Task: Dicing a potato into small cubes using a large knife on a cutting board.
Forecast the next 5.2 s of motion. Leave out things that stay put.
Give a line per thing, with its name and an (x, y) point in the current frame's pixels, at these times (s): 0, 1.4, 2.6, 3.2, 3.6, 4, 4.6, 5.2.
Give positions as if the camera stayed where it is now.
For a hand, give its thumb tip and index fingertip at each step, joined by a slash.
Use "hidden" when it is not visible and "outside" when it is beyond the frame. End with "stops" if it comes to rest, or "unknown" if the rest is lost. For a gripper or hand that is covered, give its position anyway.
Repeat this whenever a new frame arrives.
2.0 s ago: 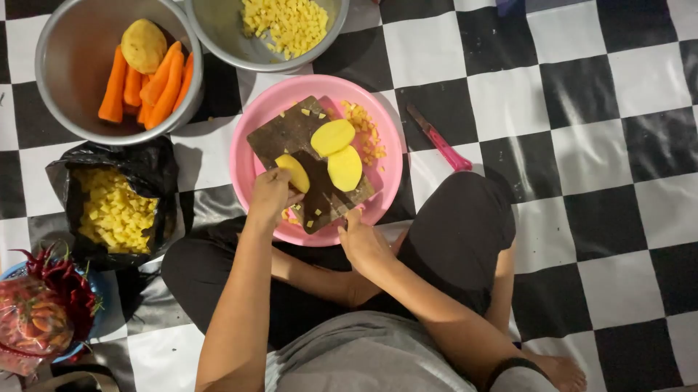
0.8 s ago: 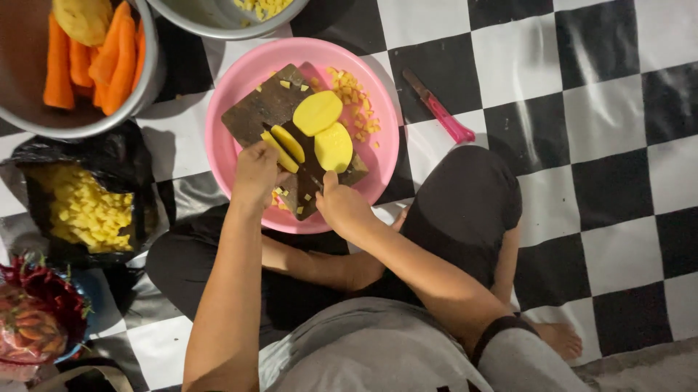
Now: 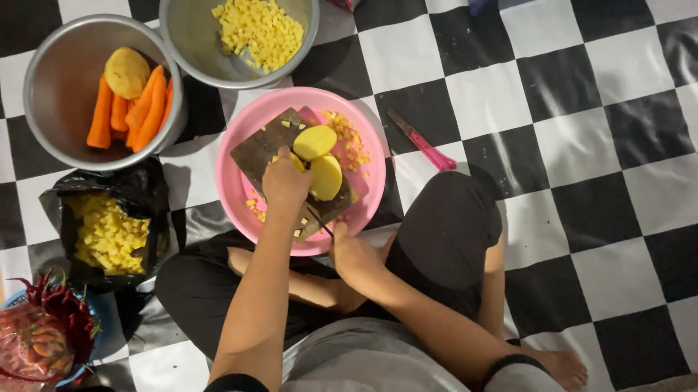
large knife: (314, 215) (310, 197) (314, 205) (309, 200) (321, 207) (307, 208) (324, 214) (302, 204)
peeled potato piece: (288, 162) (284, 179) (286, 178) stops
left hand: (308, 172)/(289, 157) (296, 202)/(265, 163) (296, 202)/(264, 165) (295, 200)/(265, 165) (294, 203)/(262, 164) (295, 204)/(262, 165) (292, 204)/(262, 165) (287, 199)/(262, 168)
right hand: (337, 246)/(340, 243) (323, 227)/(336, 226) (331, 235)/(343, 233) (322, 221)/(333, 220) (338, 243)/(348, 238) (320, 232)/(334, 230) (344, 247)/(355, 243) (315, 225)/(328, 227)

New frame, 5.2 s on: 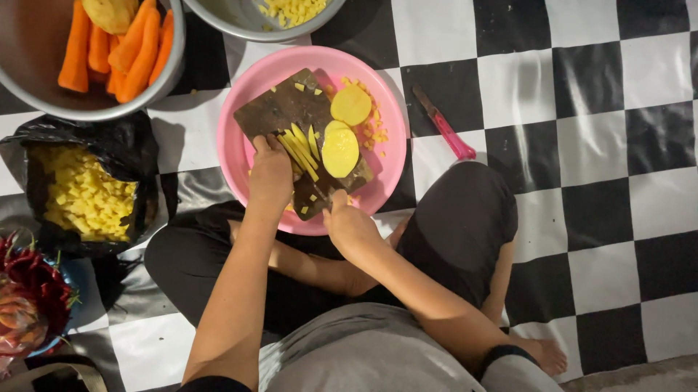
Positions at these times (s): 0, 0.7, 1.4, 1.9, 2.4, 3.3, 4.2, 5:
large knife: (313, 186) (326, 196) (307, 183) (321, 198) (304, 183) (306, 190) (316, 196) (313, 196)
left hand: (293, 177)/(268, 142) (298, 178)/(264, 134) (287, 191)/(264, 140) (292, 180)/(265, 140) (286, 173)/(266, 138) (286, 164)/(269, 142) (276, 158)/(283, 161) (272, 159)/(278, 153)
right hand: (326, 210)/(338, 212) (348, 232)/(358, 232) (320, 207)/(334, 203) (335, 228)/(345, 223) (316, 205)/(329, 204) (318, 217)/(329, 217) (329, 225)/(339, 220) (323, 223)/(336, 219)

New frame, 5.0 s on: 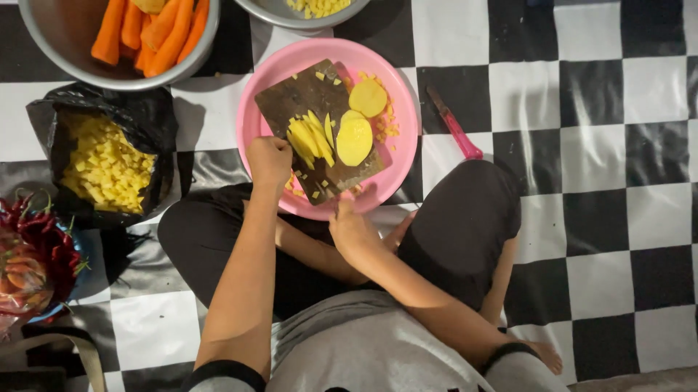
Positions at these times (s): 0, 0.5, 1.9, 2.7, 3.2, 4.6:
large knife: (323, 188) (348, 188) (349, 194) (348, 165) (345, 168) (340, 156)
left hand: (284, 152)/(289, 147) (310, 138)/(278, 132) (313, 150)/(292, 104) (312, 156)/(288, 132) stops
right hand: (331, 215)/(343, 213) (359, 225)/(365, 225) (359, 230)/(366, 231) (356, 199)/(368, 195) (355, 207)/(367, 200) (353, 193)/(366, 190)

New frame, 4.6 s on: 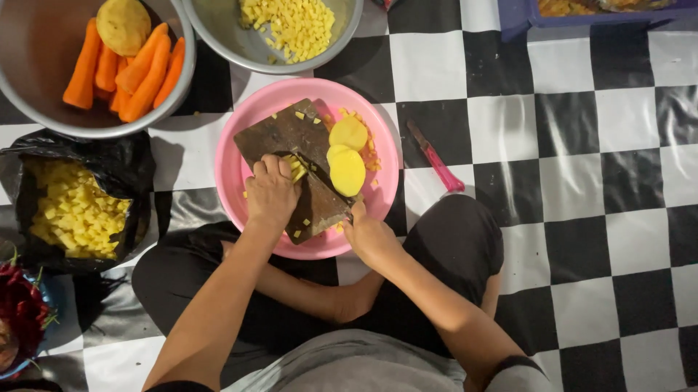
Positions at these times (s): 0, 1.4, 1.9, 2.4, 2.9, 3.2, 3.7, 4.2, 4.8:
left hand: (299, 184)/(278, 164) (298, 183)/(276, 163) (297, 184)/(278, 167) (306, 190)/(265, 152) (295, 188)/(274, 174) stops

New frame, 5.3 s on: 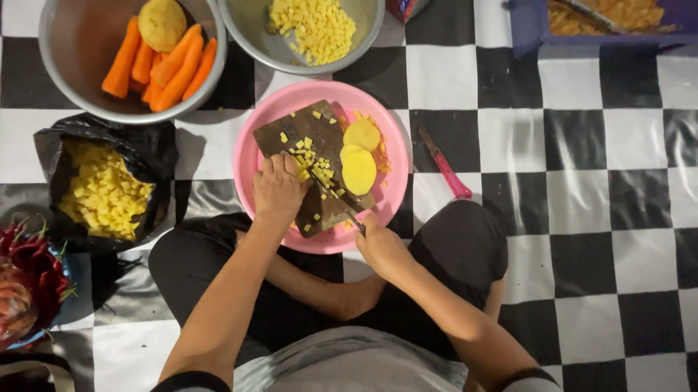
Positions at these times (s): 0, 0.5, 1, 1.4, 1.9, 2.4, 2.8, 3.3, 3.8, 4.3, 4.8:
large knife: (338, 198) (328, 189) (330, 190) (329, 195) (320, 187) (321, 196) (312, 189) (326, 204) (310, 192) (323, 207) (309, 200)
left hand: (310, 182)/(284, 154) (306, 184)/(284, 159) (301, 183)/(284, 159) (300, 181)/(283, 157) (298, 182)/(284, 157) (301, 185)/(278, 155) (287, 175)/(279, 161) (299, 186)/(277, 154) (287, 180)/(275, 159) (299, 190)/(276, 157) (287, 187)/(276, 162)
right hand: (359, 235)/(369, 232) (344, 223)/(357, 219) (349, 225)/(360, 217) (346, 228)/(356, 222) (331, 212)/(343, 206) (337, 227)/(349, 224) (324, 216)/(336, 214) (341, 236)/(353, 231) (322, 217)/(334, 216) (338, 237)/(350, 232) (323, 227)/(334, 226)

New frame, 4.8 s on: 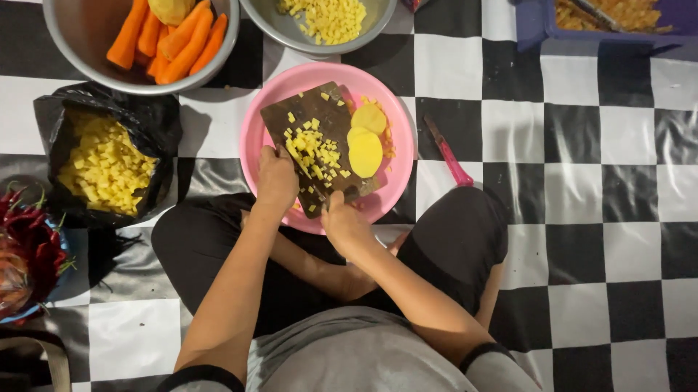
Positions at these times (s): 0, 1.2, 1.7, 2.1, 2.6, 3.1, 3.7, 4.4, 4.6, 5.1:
large knife: (312, 184) (320, 196) (317, 187) (330, 200) (318, 191) (332, 202) (329, 205) (333, 194) (335, 190) (366, 211)
left hand: (287, 175)/(277, 149) (294, 177)/(279, 154) (285, 174)/(281, 152) (297, 169)/(284, 169) (285, 178)/(285, 167) (297, 179)/(294, 182) (286, 180)/(288, 182) (273, 158)/(274, 156) (329, 201)/(343, 187) (272, 147)/(275, 145)
right hand: (325, 210)/(335, 211) (336, 225)/(347, 223) (330, 209)/(342, 207) (346, 230)/(355, 228) (338, 220)/(346, 219) (352, 231)/(360, 229) (347, 233)/(357, 228) (355, 232)/(367, 227) (364, 223)/(368, 213) (366, 232)/(374, 232)

